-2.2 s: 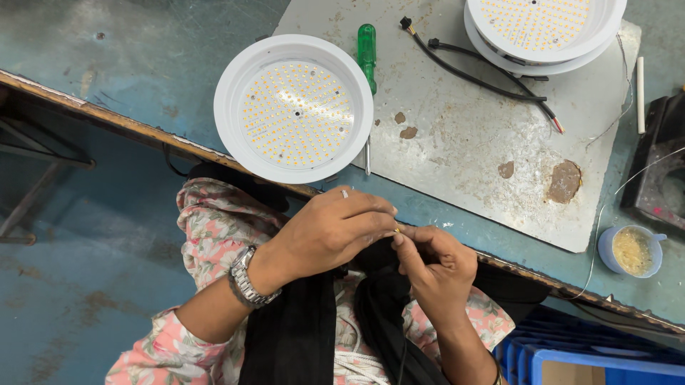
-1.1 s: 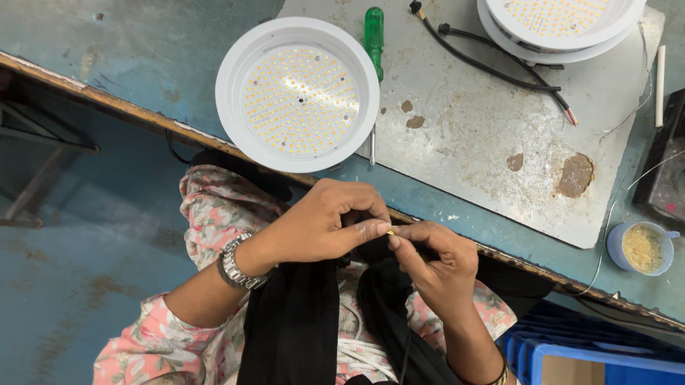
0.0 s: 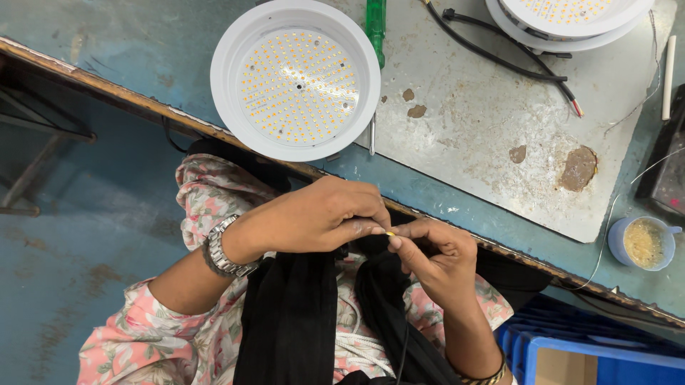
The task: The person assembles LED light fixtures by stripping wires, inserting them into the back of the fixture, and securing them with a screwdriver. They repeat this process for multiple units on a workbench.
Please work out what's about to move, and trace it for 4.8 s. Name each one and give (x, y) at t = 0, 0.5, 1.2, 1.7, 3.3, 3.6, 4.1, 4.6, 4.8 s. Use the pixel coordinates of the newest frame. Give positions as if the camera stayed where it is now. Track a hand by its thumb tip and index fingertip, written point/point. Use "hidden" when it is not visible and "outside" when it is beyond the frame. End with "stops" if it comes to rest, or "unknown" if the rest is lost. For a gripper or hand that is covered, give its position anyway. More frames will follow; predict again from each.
short black cable with stripped wires: (392, 234) (392, 235) (391, 234) (404, 238) hidden hidden (398, 256) (490, 242) (502, 247)
left hand: (374, 234)/(382, 227) (376, 234)/(384, 228) (373, 233)/(382, 228) (388, 231)/(399, 232) (444, 274)/(430, 262) (405, 246)/(390, 237) (384, 267)/(364, 265) (392, 236)/(378, 206) (346, 159)/(342, 100)
right hand: (395, 239)/(396, 235) (395, 240)/(396, 237) (394, 239)/(394, 234) (407, 242)/(408, 238) (393, 245)/(399, 255) (373, 239)/(375, 235) (402, 261)/(404, 255) (505, 248)/(504, 237) (597, 239)/(595, 236)

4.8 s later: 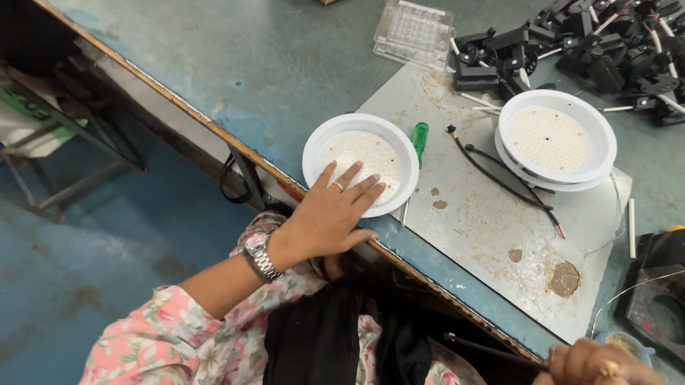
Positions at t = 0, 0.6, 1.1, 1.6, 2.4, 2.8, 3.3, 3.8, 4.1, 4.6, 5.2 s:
round white LED light fixture: (361, 163) (390, 242) (413, 251) (414, 250) (420, 250) (421, 248) (421, 245) (418, 245) (423, 249) (428, 253) (429, 256)
short black cable with stripped wires: (498, 353) (436, 303) (428, 292) (425, 292) (436, 294) (439, 286) (439, 276) (471, 312) (447, 366) outside outside
left hand: (373, 235)/(382, 190) (332, 260)/(355, 267) (373, 281)/(386, 292) (381, 283)/(394, 291) (392, 287)/(400, 297) (394, 285)/(404, 290) (398, 280)/(408, 284) (394, 275)/(401, 282) (398, 281)/(401, 287) (406, 291)/(413, 285) (399, 294)/(407, 281)
right hand: (586, 362)/(584, 358) (431, 291)/(435, 292) (427, 285)/(434, 292) (426, 285)/(433, 291) (435, 288)/(444, 291) (441, 288)/(447, 287) (438, 281)/(445, 271) (447, 283)/(452, 276) (445, 291)/(439, 284) (433, 291)/(436, 290) (427, 292)/(429, 290)

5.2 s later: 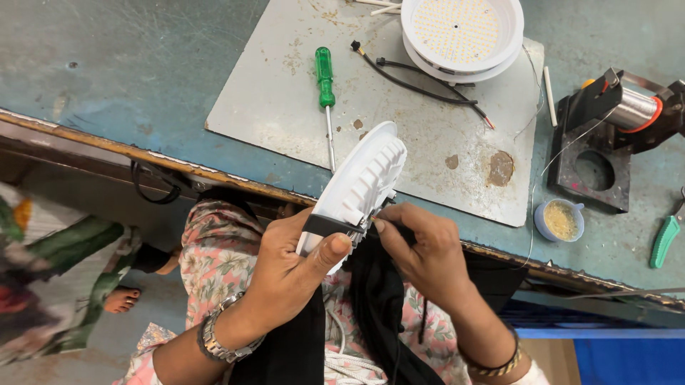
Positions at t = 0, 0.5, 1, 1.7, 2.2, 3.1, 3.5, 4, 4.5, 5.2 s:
round white LED light fixture: (356, 196) (355, 197) (352, 196) (353, 196) (354, 194) (355, 193) (355, 194) (357, 193) (355, 196) (332, 196)
short black cable with stripped wires: (424, 310) (372, 216) (369, 216) (408, 298) (410, 310) (426, 311) (419, 305) (420, 310) (424, 310) (418, 324)
left hand: (345, 241)/(355, 222) (339, 242)/(347, 229) (333, 240)/(344, 235) (336, 242)/(347, 234) (339, 237)/(350, 227) (345, 240)/(356, 226) (347, 239)/(357, 227) (348, 240)/(356, 227) (349, 251)/(354, 246) (308, 244)/(313, 264)
right hand: (380, 223)/(382, 220) (380, 216)/(386, 218) (375, 217)/(381, 218) (378, 221)/(380, 217) (376, 223)/(383, 215) (381, 222)/(384, 215) (379, 220)/(384, 214) (381, 222)/(387, 216) (381, 227)/(388, 223) (367, 230)/(369, 219)

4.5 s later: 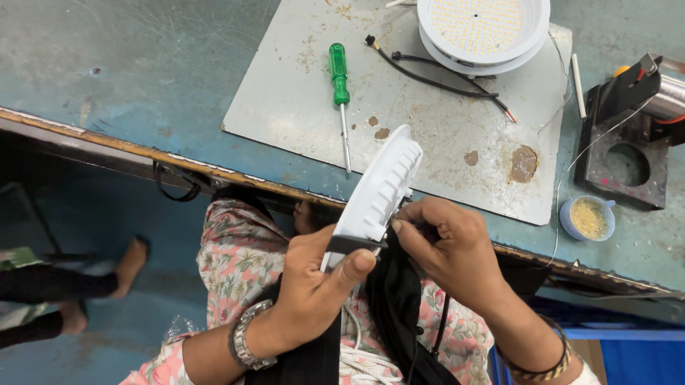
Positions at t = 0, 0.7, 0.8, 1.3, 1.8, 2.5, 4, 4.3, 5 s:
round white LED light fixture: (375, 199) (350, 198) (350, 198) (355, 205) (355, 207) (374, 183) (245, 103) stops
short black cable with stripped wires: (444, 310) (438, 325) (449, 331) (457, 331) (445, 324) (398, 203) (417, 220) (412, 227) (407, 230)
left hand: (368, 254)/(372, 247) (326, 246)/(331, 264) (328, 247)/(331, 265) (337, 254)/(334, 267) (342, 260)/(326, 287) (361, 244)/(364, 239) (408, 228)/(413, 216) (402, 231)/(405, 221) (401, 234)/(399, 224)
right hand: (399, 226)/(406, 222) (385, 230)/(387, 218) (388, 224)/(390, 213) (393, 228)/(392, 219) (386, 227)/(388, 222) (397, 206)/(402, 195) (419, 225)/(420, 218) (415, 234)/(420, 222) (413, 235)/(412, 231)

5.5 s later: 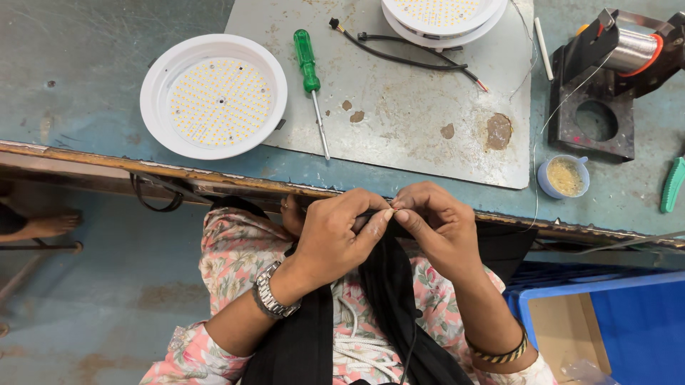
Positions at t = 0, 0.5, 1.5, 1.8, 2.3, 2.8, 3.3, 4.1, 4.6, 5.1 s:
left hand: (388, 214)/(384, 206) (385, 218)/(380, 223) (386, 224)/(382, 223) (386, 221)/(381, 217) (387, 216)/(381, 219) (388, 219)/(384, 221) (383, 215)/(383, 220) (384, 214)/(382, 220) (385, 218)/(383, 223) (378, 215)/(378, 220)
right hand: (399, 214)/(398, 209) (397, 222)/(401, 212) (407, 227)/(405, 217) (400, 224)/(402, 214) (397, 211)/(405, 214) (398, 210)/(410, 213) (403, 207)/(417, 205) (397, 207)/(407, 209) (398, 213)/(408, 214) (389, 210)/(403, 212)

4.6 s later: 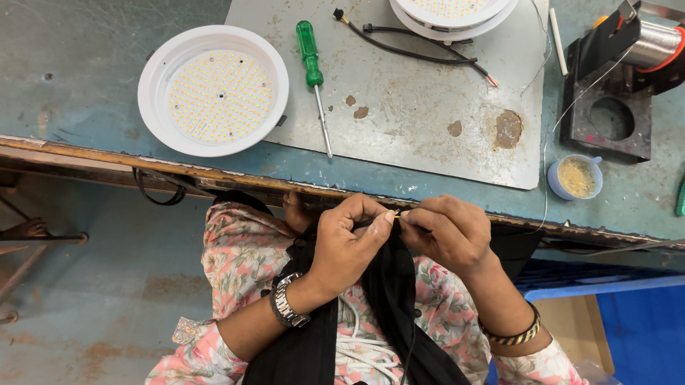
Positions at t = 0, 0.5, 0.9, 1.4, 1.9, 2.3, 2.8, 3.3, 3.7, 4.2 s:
short black cable with stripped wires: (396, 215) (390, 210) (386, 189) (386, 197) (396, 216) (403, 217) (416, 185) (390, 212) (389, 229) (387, 227)
left hand: (389, 217)/(387, 222) (382, 214)/(381, 218) (374, 195)/(380, 188) (338, 176)/(370, 181) (373, 221)/(381, 203) (386, 220)/(388, 210) (398, 201)/(402, 183) (372, 226)/(374, 212) (375, 237)/(374, 229) (375, 236)/(374, 228)
right hand: (402, 212)/(413, 214) (393, 208)/(407, 211) (386, 202)/(389, 179) (394, 206)/(397, 177) (409, 223)/(402, 202) (414, 218)/(409, 195) (421, 182)/(426, 176) (400, 212)/(400, 201) (397, 231)/(398, 218) (390, 230)/(394, 222)

